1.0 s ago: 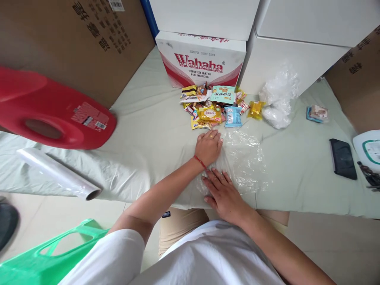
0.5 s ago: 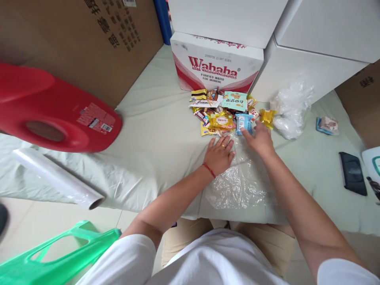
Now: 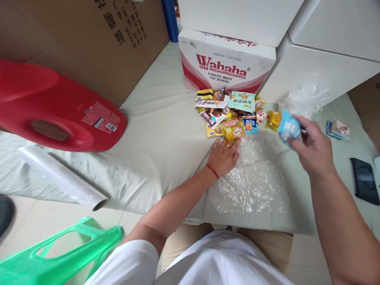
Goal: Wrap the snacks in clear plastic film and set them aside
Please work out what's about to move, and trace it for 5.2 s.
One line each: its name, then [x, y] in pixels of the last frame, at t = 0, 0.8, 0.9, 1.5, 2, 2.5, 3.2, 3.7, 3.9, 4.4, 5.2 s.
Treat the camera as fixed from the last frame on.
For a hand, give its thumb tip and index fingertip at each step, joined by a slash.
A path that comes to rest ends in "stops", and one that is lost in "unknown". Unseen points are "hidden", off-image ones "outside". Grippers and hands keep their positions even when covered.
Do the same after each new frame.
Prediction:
light blue snack packet: [249, 142] [245, 168] stops
clear plastic film sheet: [248, 176] [244, 175] [244, 175] [249, 170] [252, 173] [247, 176] [247, 178] [245, 176] [246, 175] [245, 170] [250, 168]
left hand: [238, 151]/[240, 139] [237, 147]/[238, 142] [237, 147]/[238, 141] [239, 150]/[237, 138] [241, 164]/[239, 145] [244, 165]/[238, 132] [209, 169]/[220, 171] [229, 191]/[233, 188] [226, 189]/[225, 188] [230, 155]/[224, 160] [230, 155]/[225, 157]

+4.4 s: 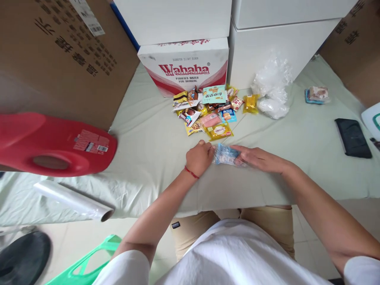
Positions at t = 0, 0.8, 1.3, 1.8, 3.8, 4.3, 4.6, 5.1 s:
light blue snack packet: [228, 155] [230, 154] [230, 153] [224, 154] [306, 120] [310, 100] [313, 88] [313, 88]
clear plastic film sheet: [229, 156] [236, 153] [231, 153] [230, 154] [306, 120] [310, 100] [313, 88] [313, 88]
left hand: [213, 147]/[210, 152] [215, 147]/[211, 149] [211, 143]/[211, 144] [222, 145]/[223, 146] [230, 152]/[230, 151] [230, 153]/[230, 154] [224, 149]/[226, 148] [225, 149]/[226, 148]
right hand: [240, 158]/[227, 151] [261, 142]/[261, 144] [249, 148]/[243, 146] [227, 157]/[221, 143] [307, 126]/[317, 129] unknown

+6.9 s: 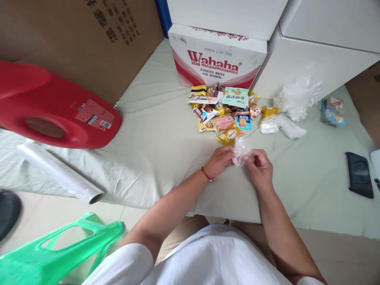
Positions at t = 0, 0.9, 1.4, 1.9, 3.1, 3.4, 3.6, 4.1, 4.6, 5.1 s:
clear plastic film sheet: [240, 153] [241, 160] [249, 150] [240, 157] [247, 153] [248, 158] [247, 166] [243, 171] [244, 171] [260, 186]
crumpled wad of plastic film: [242, 149] [306, 141] [296, 126] stops
left hand: [239, 154]/[235, 157] [238, 149]/[232, 152] [240, 152]/[232, 150] [233, 145]/[230, 141] [233, 143]/[229, 150] [238, 147]/[232, 154] [241, 151]/[238, 157] [239, 148]/[241, 155] [225, 138]/[222, 146] [240, 150]/[233, 149]
right hand: [245, 157]/[248, 151] [301, 147]/[300, 155] [262, 153]/[268, 144] [261, 166]/[260, 163] [263, 158]/[264, 156] [277, 156]/[272, 157] [280, 147]/[277, 145] [249, 153]/[247, 153] [266, 185]/[260, 185] [300, 193]/[300, 191]

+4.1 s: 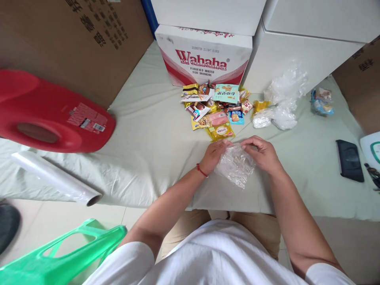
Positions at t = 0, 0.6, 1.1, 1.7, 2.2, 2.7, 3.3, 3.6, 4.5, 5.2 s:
clear plastic film sheet: [236, 164] [238, 163] [253, 176] [239, 164] [244, 165] [243, 166] [243, 168] [243, 168] [246, 167] [249, 166]
left hand: [230, 141]/[234, 149] [217, 133]/[215, 141] [232, 144]/[226, 144] [219, 129]/[223, 140] [219, 131]/[221, 141] [225, 139]/[218, 144] [226, 139]/[220, 147] [229, 145]/[223, 148] unknown
right hand: [242, 146]/[240, 146] [259, 175]/[252, 175] [292, 180]/[291, 179] [256, 153]/[249, 153] [225, 144]/[224, 142] [228, 144]/[225, 144] [229, 146]/[224, 145] [231, 145]/[225, 143] [234, 153]/[229, 153] [247, 152]/[247, 151]

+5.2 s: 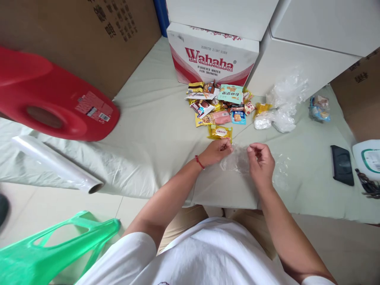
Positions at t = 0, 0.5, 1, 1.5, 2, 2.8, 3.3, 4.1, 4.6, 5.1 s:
clear plastic film sheet: [249, 163] [262, 163] [255, 164] [242, 162] [244, 153] [252, 162] [238, 162] [239, 153] [238, 160] [245, 167]
left hand: [238, 151]/[228, 153] [234, 147]/[228, 149] [238, 153]/[232, 158] [233, 154]/[223, 151] [229, 152]/[224, 155] [210, 151]/[206, 155] [215, 148]/[218, 154] [212, 143]/[210, 148] [210, 143]/[209, 147] [215, 146]/[213, 148]
right hand: [248, 150]/[247, 149] [247, 154]/[248, 158] [239, 155]/[239, 157] [256, 156]/[257, 159] [284, 152]/[265, 148] [259, 156]/[256, 162] [251, 160]/[248, 166] [275, 143]/[277, 144] [267, 173]/[261, 174] [296, 186]/[287, 180]

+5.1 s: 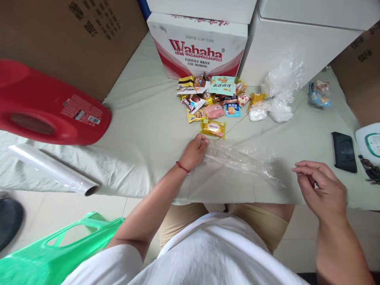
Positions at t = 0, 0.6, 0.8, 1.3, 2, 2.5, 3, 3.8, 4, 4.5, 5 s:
clear plastic film sheet: [240, 161] [237, 165] [227, 167] [224, 176] [231, 172] [230, 173] [231, 168] [228, 168] [224, 167] [228, 163] [228, 157]
yellow cake packet with white oval label: [213, 127] [213, 127] [213, 127] [213, 127] [213, 127] [213, 127] [213, 127] [213, 127] [213, 121] [232, 123] hidden
left hand: [208, 141]/[206, 144] [210, 140]/[208, 142] [201, 139]/[198, 136] [201, 170]/[204, 171] [213, 164]/[219, 150] [218, 161]/[223, 147] [215, 149]/[222, 138] [215, 146]/[222, 139] [214, 145]/[222, 138] [213, 145]/[220, 137] [213, 142]/[216, 130]
right hand: [292, 177]/[283, 171] [232, 184]/[225, 184] [223, 189]/[216, 189] [200, 206]/[194, 202] [253, 151]/[260, 158] [255, 160]/[250, 162] [285, 142]/[283, 140] [235, 137]/[228, 132] [219, 127]/[213, 114] [234, 128]/[235, 121] unknown

